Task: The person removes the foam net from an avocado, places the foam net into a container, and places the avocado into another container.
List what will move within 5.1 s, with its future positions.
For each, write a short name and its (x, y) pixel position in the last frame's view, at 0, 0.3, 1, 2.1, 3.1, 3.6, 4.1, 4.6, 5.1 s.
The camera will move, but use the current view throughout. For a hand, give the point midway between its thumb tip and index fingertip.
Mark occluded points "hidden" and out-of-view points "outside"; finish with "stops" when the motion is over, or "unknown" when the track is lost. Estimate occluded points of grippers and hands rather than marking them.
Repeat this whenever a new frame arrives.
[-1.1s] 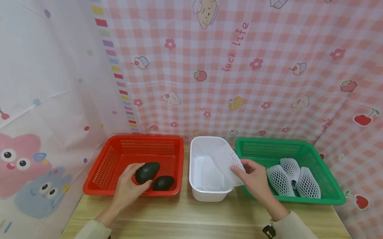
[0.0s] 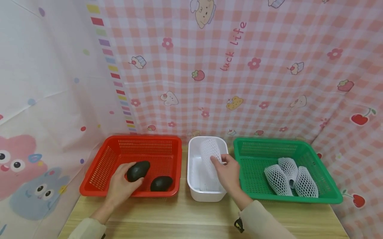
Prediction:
dark avocado: (138, 171) (138, 170) (138, 172) (139, 177) (141, 181) stops
white foam net: (211, 154) (209, 153) (197, 166) stops
dark avocado: (278, 180) (278, 180) (278, 180) (278, 180) (275, 175) (275, 176) (275, 176) (275, 171) (277, 166)
white foam net: (278, 180) (278, 180) (278, 180) (278, 180) (273, 174) (274, 174) (273, 174) (273, 170) (275, 164)
left hand: (141, 168) (141, 168) (142, 169) (143, 174) (144, 178) (144, 178) (144, 178) (143, 176) (141, 169)
right hand: (212, 156) (211, 155) (205, 157) (247, 151) (266, 166) (269, 178) (270, 177) (272, 170) (273, 163)

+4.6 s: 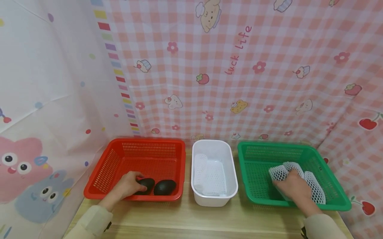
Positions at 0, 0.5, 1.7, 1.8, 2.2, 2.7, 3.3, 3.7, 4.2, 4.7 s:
dark avocado: (281, 176) (282, 171) (273, 174) (271, 175) (264, 180) (257, 188) (244, 199) (237, 208) (229, 216) (221, 221)
white foam net: (279, 175) (281, 169) (271, 172) (269, 173) (262, 178) (254, 185) (242, 197) (234, 206) (226, 215) (218, 220)
left hand: (147, 179) (144, 172) (154, 171) (154, 171) (157, 173) (163, 177) (171, 184) (175, 190) (182, 200) (186, 207)
right hand: (277, 174) (278, 167) (266, 170) (265, 171) (258, 175) (250, 182) (238, 193) (232, 202) (225, 209) (217, 214)

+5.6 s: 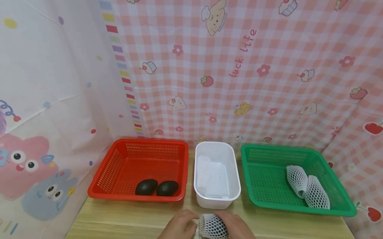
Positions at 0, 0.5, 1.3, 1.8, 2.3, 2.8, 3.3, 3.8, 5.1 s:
dark avocado: (215, 227) (217, 226) (214, 228) (212, 228) (210, 228) (203, 226) (197, 225) (192, 221) (164, 191)
white foam net: (213, 226) (216, 225) (218, 227) (218, 227) (218, 227) (218, 227) (222, 225) (225, 224) (235, 199)
left hand: (198, 217) (202, 219) (207, 223) (212, 227) (213, 227) (205, 223) (200, 221) (193, 219) (164, 190)
right hand: (209, 222) (218, 221) (219, 222) (221, 224) (223, 224) (225, 223) (229, 222) (232, 220) (242, 200)

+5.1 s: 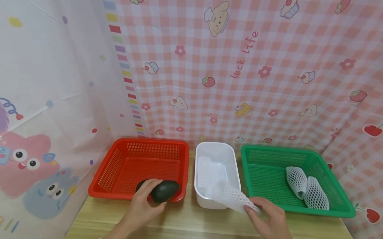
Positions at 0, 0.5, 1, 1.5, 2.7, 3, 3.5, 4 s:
dark avocado: (165, 191) (157, 184) (148, 175) (142, 172) (136, 174) stops
white foam net: (235, 199) (235, 178) (227, 168) (226, 162) (224, 175) stops
left hand: (165, 190) (158, 182) (150, 174) (143, 169) (136, 173) stops
right hand: (242, 200) (240, 184) (233, 174) (231, 167) (229, 166) (240, 163) (258, 167) (284, 174)

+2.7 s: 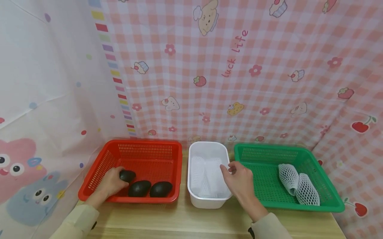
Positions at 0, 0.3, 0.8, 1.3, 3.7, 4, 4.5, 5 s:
dark avocado: (307, 193) (307, 193) (307, 193) (312, 192) hidden (306, 180) (308, 174) (298, 174)
white foam net: (307, 191) (307, 191) (307, 191) (313, 191) hidden (305, 178) (306, 172) (296, 170)
left hand: (129, 175) (129, 175) (128, 174) (128, 175) (126, 176) (126, 174) (125, 165) (129, 162)
right hand: (222, 165) (232, 162) (250, 166) (276, 172) unknown

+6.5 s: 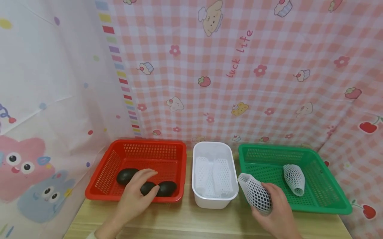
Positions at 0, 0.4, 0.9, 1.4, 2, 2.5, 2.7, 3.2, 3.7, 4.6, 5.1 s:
dark avocado: (259, 197) (247, 206) (235, 218) (224, 225) (218, 226) (216, 226) (218, 226) (219, 224) (216, 225) (210, 226) (205, 226)
white foam net: (255, 193) (244, 203) (230, 215) (220, 223) (214, 225) (213, 225) (215, 224) stops
left hand: (159, 178) (172, 190) (185, 207) (195, 218) (198, 217) (202, 218) (203, 218) (205, 219) (208, 221) (213, 226) (208, 223)
right hand: (254, 191) (243, 201) (231, 211) (219, 220) (212, 220) (211, 221) (213, 220) (216, 220) (219, 220) (221, 223) (225, 222)

